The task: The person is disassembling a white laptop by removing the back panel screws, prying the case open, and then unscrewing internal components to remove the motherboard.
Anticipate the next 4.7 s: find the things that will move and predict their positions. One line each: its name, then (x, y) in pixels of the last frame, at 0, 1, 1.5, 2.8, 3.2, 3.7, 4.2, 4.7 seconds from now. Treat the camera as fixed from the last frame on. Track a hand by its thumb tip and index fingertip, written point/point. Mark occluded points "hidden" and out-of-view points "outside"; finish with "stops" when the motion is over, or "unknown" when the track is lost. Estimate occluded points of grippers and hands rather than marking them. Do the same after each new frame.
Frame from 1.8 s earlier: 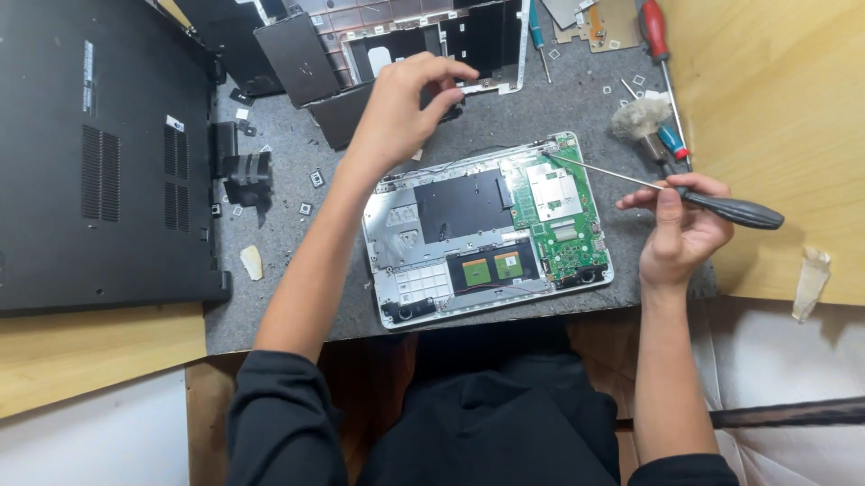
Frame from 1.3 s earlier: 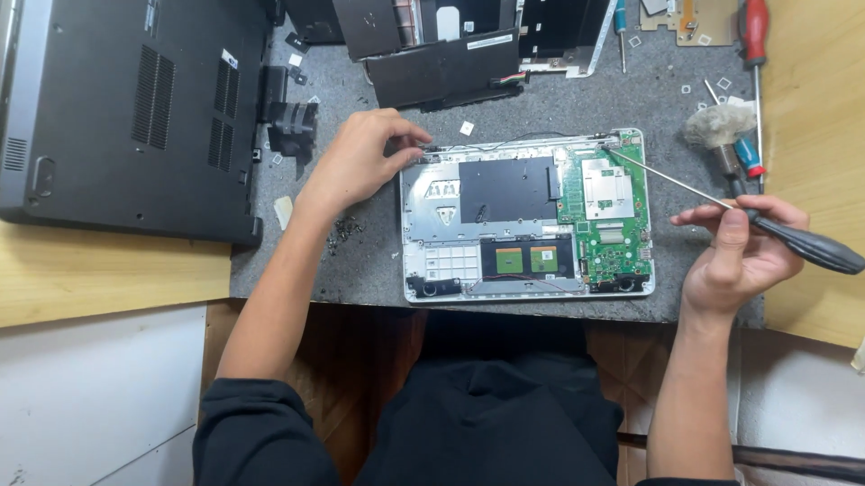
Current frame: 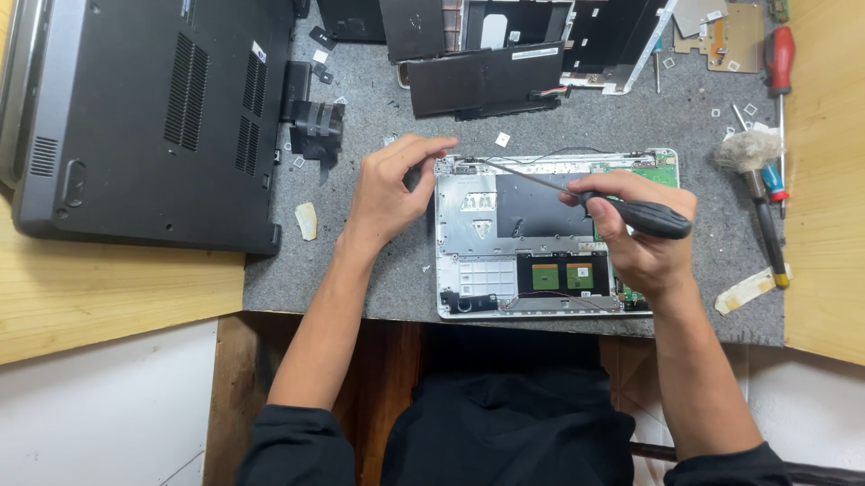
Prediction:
long black-handled screwdriver: (589, 200) (582, 240) (494, 294) (490, 335) (500, 297) (753, 269) (733, 294) (853, 207)
left hand: (432, 161)/(457, 144) (423, 161)/(457, 147) (428, 159)/(460, 148) (437, 159)/(444, 117) (435, 152)/(452, 121) (500, 199)/(507, 151) (494, 203)/(529, 144) (721, 203)/(751, 196)
right hand: (592, 196)/(568, 193) (587, 238)/(563, 234) (493, 297)/(482, 289) (488, 341)/(480, 330) (496, 296)/(487, 281) (748, 287)/(757, 258) (708, 309)/(708, 289) (842, 198)/(802, 192)

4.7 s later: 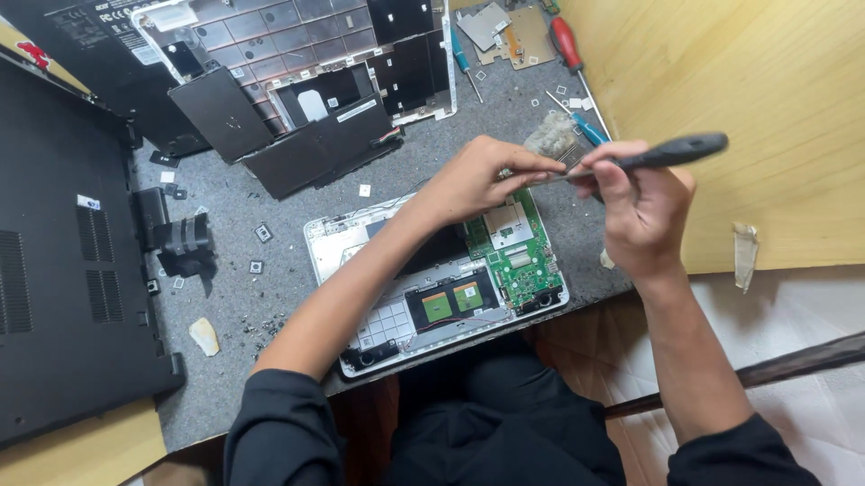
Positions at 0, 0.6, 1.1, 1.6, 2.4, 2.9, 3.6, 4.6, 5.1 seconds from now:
long black-handled screwdriver: (619, 163) (604, 162) (603, 177) (607, 176) (601, 177) (607, 184) (607, 186) (681, 188) (646, 184)
left hand: (548, 184)/(568, 170) (541, 216)/(557, 207) (548, 219)/(563, 210) (551, 219)/(566, 209) (537, 217)/(580, 209) (565, 228)/(556, 221) (560, 226)/(576, 209) (563, 221)/(587, 211) (563, 228)/(560, 224)
right hand: (603, 161)/(586, 161) (581, 160)/(579, 173) (579, 175)/(587, 181) (582, 175)/(590, 178) (578, 186)/(571, 177) (566, 189)/(593, 182) (570, 196)/(562, 184) (695, 193)/(687, 178) unknown

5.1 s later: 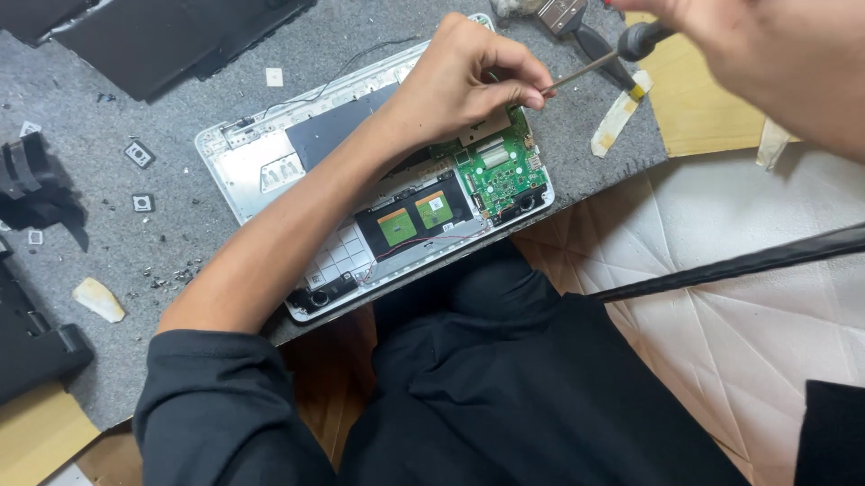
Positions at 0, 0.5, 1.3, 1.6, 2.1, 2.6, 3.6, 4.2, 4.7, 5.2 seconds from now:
long black-handled screwdriver: (658, 28) (606, 16) (607, 18) (609, 20) (681, 14) (708, 161) (690, 190) (654, 191) (677, 154) (670, 191)
left hand: (553, 101)/(549, 94) (562, 105)/(533, 99) (560, 124)/(563, 98) (551, 96)/(547, 86) (532, 76)/(537, 67) outside (526, 146)/(540, 132) (567, 182)/(592, 198) (588, 202)/(574, 178) (591, 203)/(567, 179)

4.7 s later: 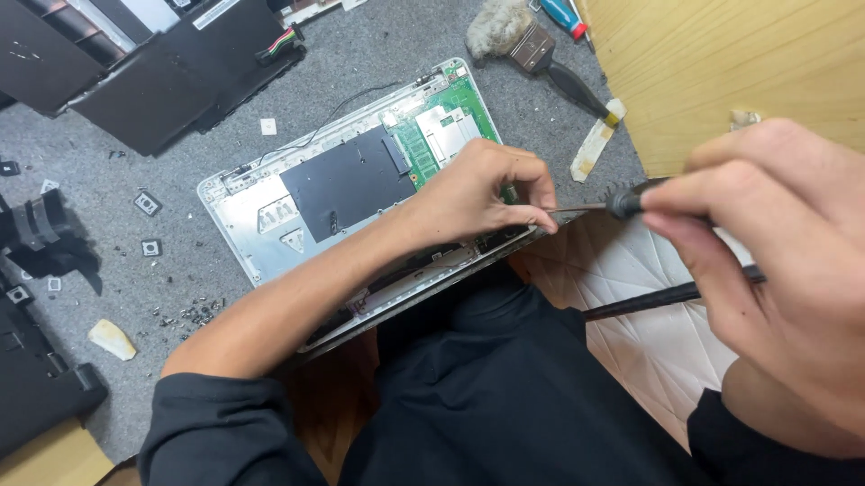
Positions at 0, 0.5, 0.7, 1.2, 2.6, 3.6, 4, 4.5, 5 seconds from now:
long black-handled screwdriver: (624, 204) (632, 229) (643, 220) (685, 240) (645, 262) (571, 249) (552, 239) (548, 246) (535, 257)
left hand: (560, 238)/(546, 216) (565, 238)/(540, 216) (534, 218)/(582, 214) (528, 227)/(553, 192) (519, 259)/(538, 235) (509, 258)/(522, 253) (496, 250)/(514, 253) (506, 262)/(511, 251) (513, 278)/(485, 250)
right hand: (652, 200)/(660, 190) (567, 220)/(598, 205) (583, 215)/(601, 178) (590, 209)/(634, 187) (590, 242)/(603, 251) (517, 251)/(532, 244) (512, 260)/(503, 226) (563, 251)/(576, 244) (530, 258)/(568, 238)

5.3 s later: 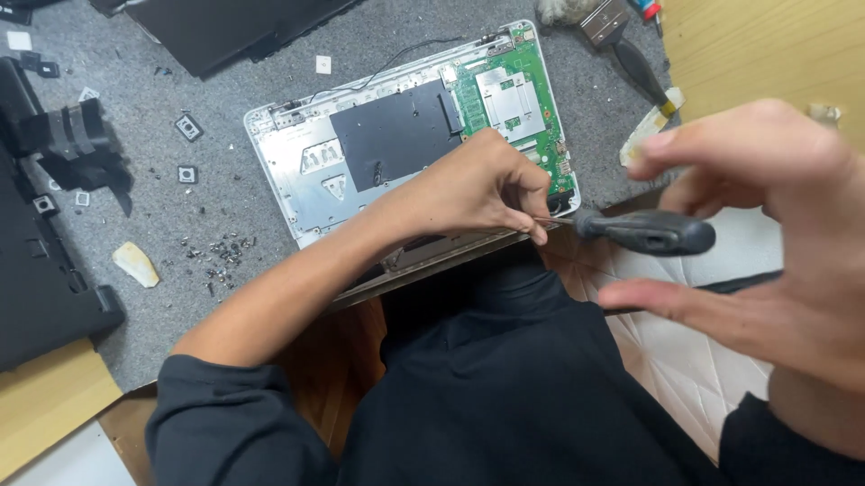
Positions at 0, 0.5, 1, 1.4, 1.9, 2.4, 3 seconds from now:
long black-handled screwdriver: (588, 225) (621, 257) (614, 246) (641, 226) (630, 217) (715, 226) (739, 223)
left hand: (549, 248)/(538, 233) (549, 240)/(551, 234) (535, 228)/(549, 226) (523, 244)/(567, 198) (547, 242)/(545, 213) (519, 176)/(520, 165) (439, 60)/(460, 42)
right hand: (610, 315)/(652, 141) (570, 250)/(584, 240) (577, 236)/(564, 226) (553, 216)/(565, 210) (560, 206)/(571, 212) (597, 184)/(616, 188) (640, 175)/(655, 183)

